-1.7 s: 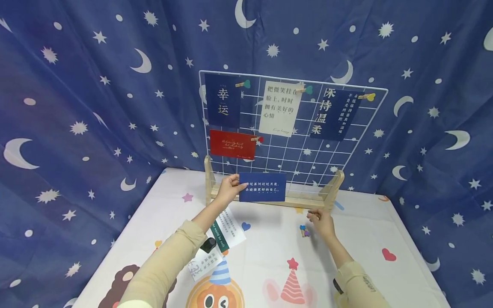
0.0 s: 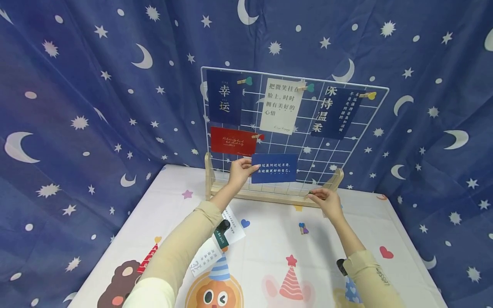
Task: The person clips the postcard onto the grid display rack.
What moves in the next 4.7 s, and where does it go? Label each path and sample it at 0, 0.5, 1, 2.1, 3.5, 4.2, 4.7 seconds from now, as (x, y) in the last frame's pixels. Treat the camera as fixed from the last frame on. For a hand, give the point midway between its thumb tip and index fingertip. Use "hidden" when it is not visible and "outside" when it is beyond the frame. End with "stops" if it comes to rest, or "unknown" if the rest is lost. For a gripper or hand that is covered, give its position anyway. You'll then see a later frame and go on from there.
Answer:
dark blue postcard with two lines of white text: (274, 169) (280, 164) (283, 158) (288, 154) (297, 149) stops
wooden clip with dark green heart: (309, 196) (311, 178) (314, 162) (320, 146) (325, 142) stops
left hand: (256, 164) (262, 157) (264, 153) (269, 148) (278, 143) (275, 142) (273, 147)
right hand: (309, 194) (315, 176) (318, 160) (326, 144) (329, 141) (327, 142) (331, 144)

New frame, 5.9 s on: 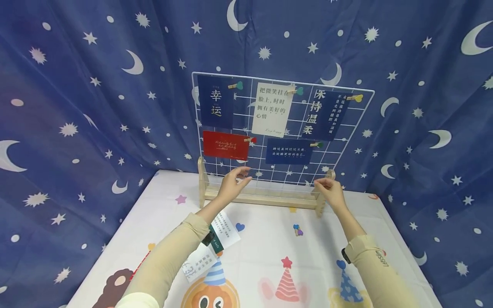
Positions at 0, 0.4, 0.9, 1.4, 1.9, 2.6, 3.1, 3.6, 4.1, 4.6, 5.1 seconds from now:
white postcard with green stripe: (223, 232) (223, 232) (223, 232) (223, 232) (223, 232) (223, 230) (222, 231) (218, 231) (217, 228) (218, 215) (219, 206)
left hand: (250, 174) (238, 191) (221, 208) (217, 214) (216, 216) (216, 225) (217, 227) (212, 224) (207, 215) (203, 206) (204, 201)
right hand: (314, 182) (308, 203) (309, 213) (310, 218) (310, 219) (306, 220) (305, 222) (304, 225) (304, 228) stops

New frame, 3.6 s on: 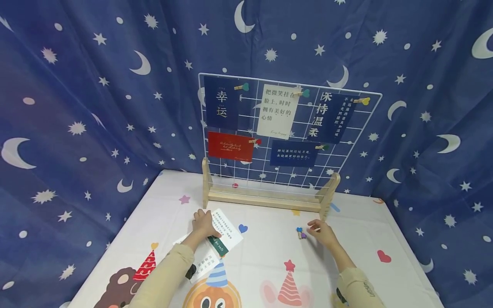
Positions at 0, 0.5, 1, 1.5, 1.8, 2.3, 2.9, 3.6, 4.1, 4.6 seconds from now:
white postcard with green stripe: (223, 232) (222, 229) (223, 215) (224, 207) (225, 203) (227, 196) (229, 191) (230, 185) (231, 180) (236, 179)
wooden clip with purple heart: (303, 234) (303, 234) (303, 234) (303, 234) (303, 235) (302, 235) (308, 230) (312, 216) (310, 213) (302, 199)
left hand: (215, 224) (210, 216) (207, 207) (208, 201) (209, 197) (212, 192) (212, 187) (213, 181) (213, 180) (219, 177)
right hand: (307, 228) (308, 231) (308, 231) (306, 234) (305, 235) (304, 236) (310, 230) (311, 217) (308, 213) (298, 201)

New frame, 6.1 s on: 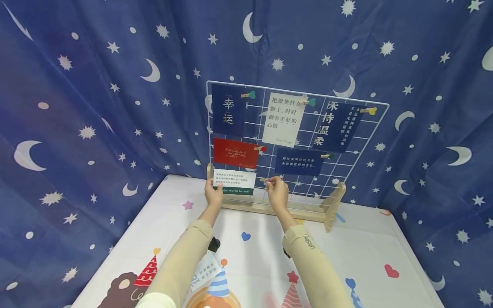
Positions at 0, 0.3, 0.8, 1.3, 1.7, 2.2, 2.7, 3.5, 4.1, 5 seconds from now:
wooden clip with purple heart: (266, 181) (263, 176) (260, 175) (257, 175) stops
left hand: (219, 180) (218, 180) (219, 180) (218, 178) (220, 180) (218, 180) (216, 184) (214, 194) (216, 205) (205, 221)
right hand: (267, 181) (265, 176) (260, 174) (258, 175) (259, 175) (261, 179) (262, 187) (271, 197) (280, 204) (296, 219)

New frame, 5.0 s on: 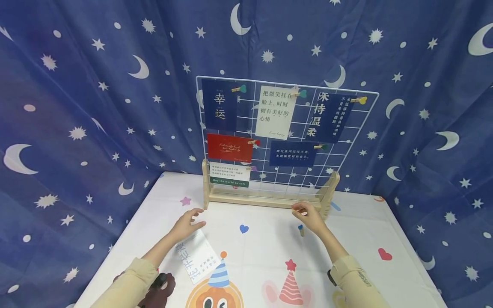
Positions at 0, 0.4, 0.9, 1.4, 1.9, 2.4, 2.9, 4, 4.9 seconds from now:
white postcard with pale blue lettering: (197, 256) (197, 256) (197, 256) (199, 258) (197, 258) (198, 259) (205, 253) (226, 220) (230, 215)
left hand: (203, 216) (197, 225) (193, 239) (198, 249) (196, 251) (198, 250) (201, 249) (219, 213) (219, 214)
right hand: (292, 210) (299, 216) (305, 224) (305, 224) (303, 225) (302, 224) (303, 224) (303, 226) (301, 228)

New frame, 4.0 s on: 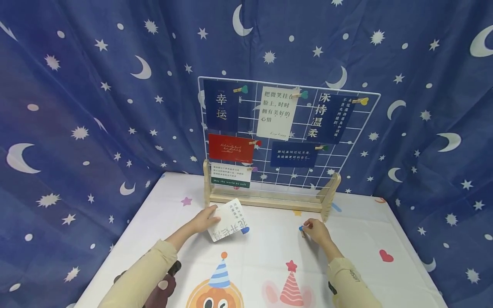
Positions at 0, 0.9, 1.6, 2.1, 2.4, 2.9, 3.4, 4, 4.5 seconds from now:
white postcard with pale blue lettering: (227, 220) (231, 215) (245, 218) (254, 214) (261, 211) (266, 206) (274, 203) (277, 195) (279, 188)
wooden clip with blue heart: (301, 229) (301, 229) (302, 227) (305, 221) (306, 216) (303, 213) (306, 209) (305, 189) (304, 176)
left hand: (220, 213) (220, 215) (235, 220) (245, 218) (252, 213) (257, 209) (265, 205) (269, 196) (269, 189)
right hand: (304, 227) (302, 229) (304, 228) (305, 222) (306, 219) (303, 213) (305, 208) (306, 187) (306, 175)

